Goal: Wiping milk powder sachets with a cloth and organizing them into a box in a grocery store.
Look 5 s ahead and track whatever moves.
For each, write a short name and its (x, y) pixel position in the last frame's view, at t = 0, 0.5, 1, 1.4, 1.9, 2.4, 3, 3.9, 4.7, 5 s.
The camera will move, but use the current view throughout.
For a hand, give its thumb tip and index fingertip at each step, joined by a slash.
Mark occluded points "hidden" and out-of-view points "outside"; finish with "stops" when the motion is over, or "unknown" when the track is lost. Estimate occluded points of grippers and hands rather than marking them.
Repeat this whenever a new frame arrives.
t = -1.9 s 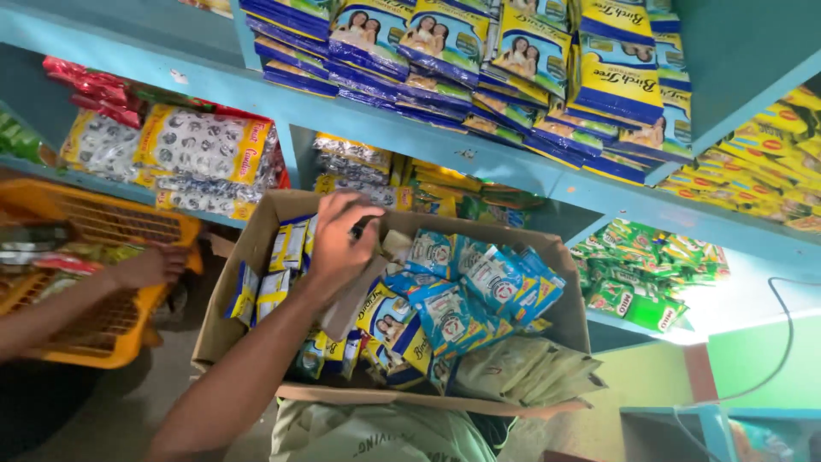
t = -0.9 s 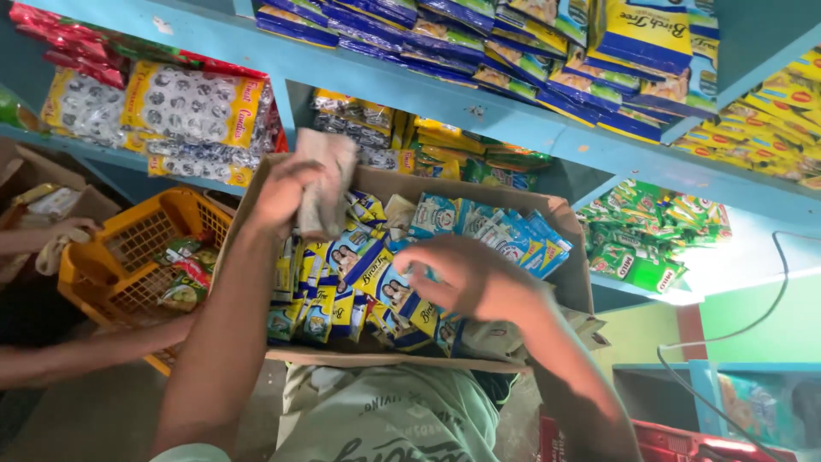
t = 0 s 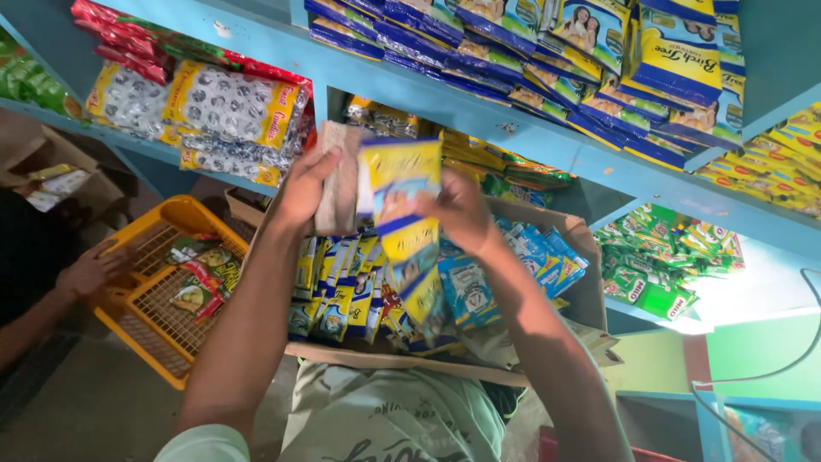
beige checked cloth: (337, 177) (340, 192) (409, 213) (403, 187) (416, 223) (435, 217) (368, 177) (466, 219) (474, 219) (463, 205)
strip of yellow Birch Tree sachets: (408, 218) (399, 197) (470, 210) (512, 207) (475, 221) (484, 242) (510, 197) (499, 189) (506, 195) (509, 196)
left hand: (334, 149)/(347, 144) (368, 172)/(362, 134) (433, 238)/(433, 179) (418, 194)/(413, 161) (437, 235)/(440, 220) (420, 241)/(448, 208) (370, 165)/(351, 149) (493, 273)/(502, 239) (478, 247)/(496, 236) (456, 228)/(463, 215)
right hand: (398, 210)/(411, 202) (431, 207)/(430, 181) (448, 218)/(453, 192) (487, 215)/(505, 184) (470, 218)/(483, 197) (476, 222)/(470, 225) (503, 196)/(506, 189) (519, 194)/(477, 201) (540, 183)/(504, 180) (535, 194)/(524, 185)

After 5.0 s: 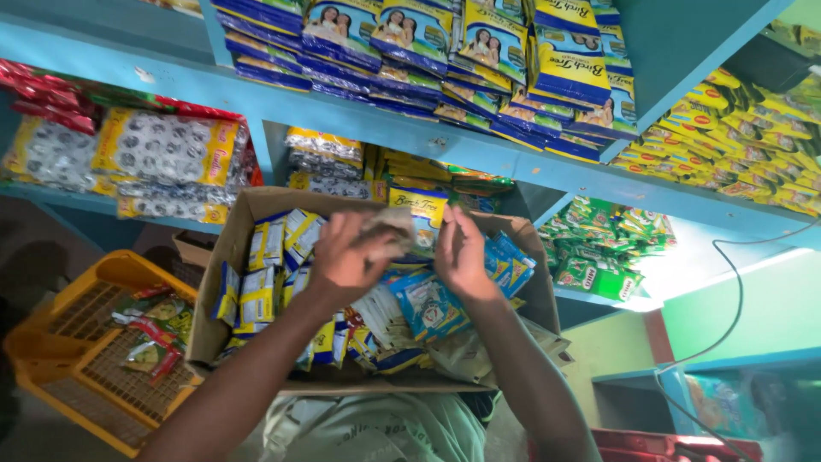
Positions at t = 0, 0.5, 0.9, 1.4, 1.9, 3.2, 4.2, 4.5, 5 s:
beige checked cloth: (385, 231) (334, 223) (334, 221) (335, 218) (320, 207) (376, 222) (360, 182) (373, 183) (369, 198)
strip of yellow Birch Tree sachets: (418, 218) (393, 241) (389, 239) (389, 235) (394, 241) (414, 208) (373, 220) (360, 221) (347, 222)
left hand: (387, 252)/(391, 238) (336, 242)/(336, 213) (332, 241)/(332, 214) (334, 236)/(333, 214) (319, 226)/(312, 210) (403, 242)/(405, 215) (380, 219)/(380, 207) (365, 216)/(360, 212) (358, 212)/(348, 211)
right hand: (455, 208)/(445, 201) (439, 226)/(410, 217) (430, 228)/(405, 216) (432, 224)/(406, 213) (413, 246)/(403, 229) (425, 198)/(394, 202) (398, 207)/(407, 189) (453, 188)/(433, 182) (479, 190)/(436, 177)

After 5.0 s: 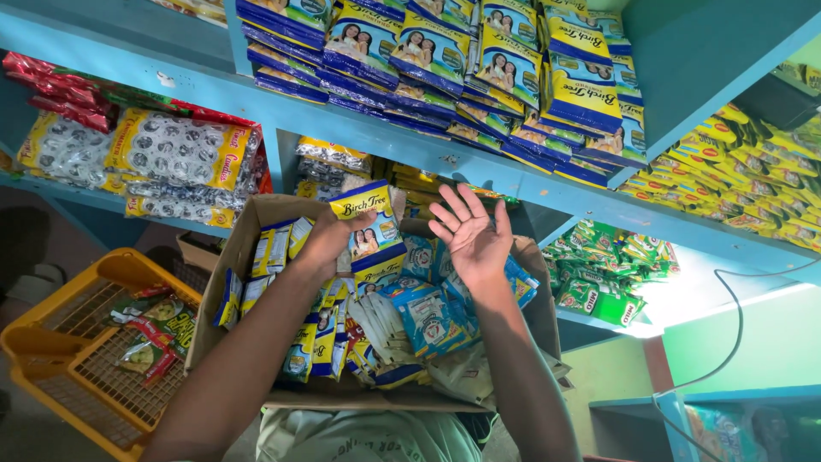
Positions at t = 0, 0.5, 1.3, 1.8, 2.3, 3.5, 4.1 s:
beige checked cloth: (393, 205) (388, 205) (401, 225) (372, 268) (364, 283) (376, 247) (402, 213)
strip of yellow Birch Tree sachets: (369, 228) (386, 241) (412, 258) (408, 261) (402, 267) (413, 250) (415, 239)
left hand: (381, 219)/(371, 217) (393, 236)/(391, 226) (392, 219)/(411, 228) (396, 219)/(398, 206) (390, 220)/(397, 211) (391, 216)/(400, 222) (417, 255)/(410, 234)
right hand: (504, 200)/(460, 185) (502, 202)/(457, 189) (416, 243)/(414, 206) (414, 255)/(407, 216) (411, 260)/(400, 221) (418, 241)/(419, 201) (420, 221)/(425, 199)

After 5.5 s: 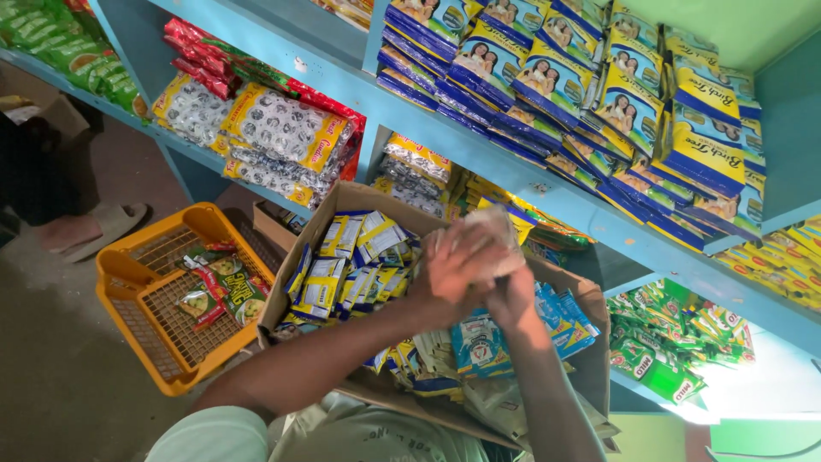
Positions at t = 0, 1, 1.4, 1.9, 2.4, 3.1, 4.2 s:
beige checked cloth: (481, 244) (464, 233) (440, 202) (464, 217) (482, 250) (442, 194) (481, 251)
strip of yellow Birch Tree sachets: (511, 225) (506, 247) (494, 247) (473, 260) (495, 250) (453, 237) (479, 263)
left hand: (499, 280)/(496, 235) (458, 257)/(461, 243) (441, 206)/(443, 193) (464, 243)/(469, 224) (478, 274)/(480, 263) (443, 221)/(430, 210) (475, 280)/(496, 261)
right hand: (506, 228)/(485, 224) (530, 229)/(527, 225) (527, 231)/(531, 234) (518, 229)/(480, 212) (518, 232)/(508, 227) (457, 262)/(457, 252) (515, 238)/(466, 240)

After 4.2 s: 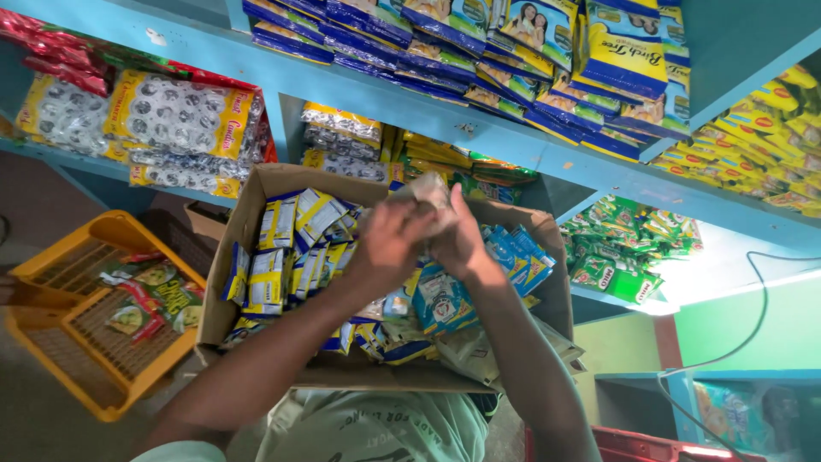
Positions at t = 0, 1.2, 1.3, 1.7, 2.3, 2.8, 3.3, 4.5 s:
beige checked cloth: (426, 201) (433, 199) (430, 207) (427, 207) (421, 199) (397, 207) (392, 214) (400, 203)
strip of yellow Birch Tree sachets: (430, 212) (416, 187) (413, 192) (431, 212) (433, 180) (430, 202) (440, 195) (433, 182)
left hand: (427, 232)/(443, 209) (443, 254)/(439, 207) (439, 249)/(436, 208) (442, 243)/(431, 196) (437, 257)/(446, 218) (411, 207)/(405, 188) (413, 219)/(410, 195) (420, 212)/(403, 159)
right hand: (460, 178)/(413, 190) (463, 184)/(425, 206) (462, 186)/(431, 198) (460, 196)/(427, 204) (473, 183)/(436, 188) (484, 178)/(440, 164) (466, 183)/(455, 177) (459, 197)/(415, 184)

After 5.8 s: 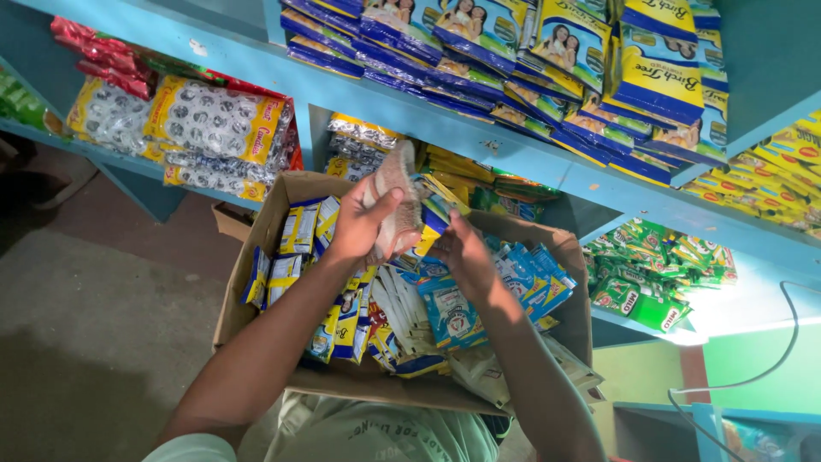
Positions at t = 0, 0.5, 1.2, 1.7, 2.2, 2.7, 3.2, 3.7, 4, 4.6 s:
beige checked cloth: (395, 203) (400, 204) (403, 208) (399, 249) (398, 258) (399, 244) (369, 192) (368, 190) (374, 194) (400, 250)
strip of yellow Birch Tree sachets: (435, 213) (435, 213) (448, 208) (440, 213) (435, 226) (441, 214) (455, 216) (452, 218) (448, 214) (440, 225)
left hand: (410, 197)/(402, 180) (412, 201)/(403, 180) (411, 205)/(411, 191) (416, 239)/(424, 229) (415, 246)/(417, 236) (423, 239)/(418, 220) (365, 179)/(376, 181) (326, 156)/(371, 156) (350, 169)/(376, 165) (421, 239)/(420, 207)
right hand: (453, 211)/(433, 219) (465, 205)/(432, 208) (476, 205)/(463, 204) (468, 207)/(458, 210) (458, 211)/(450, 214) (464, 207)/(462, 221) (506, 202)/(494, 201) (503, 207)/(492, 204) (501, 210)/(487, 204) (477, 215)/(449, 207)

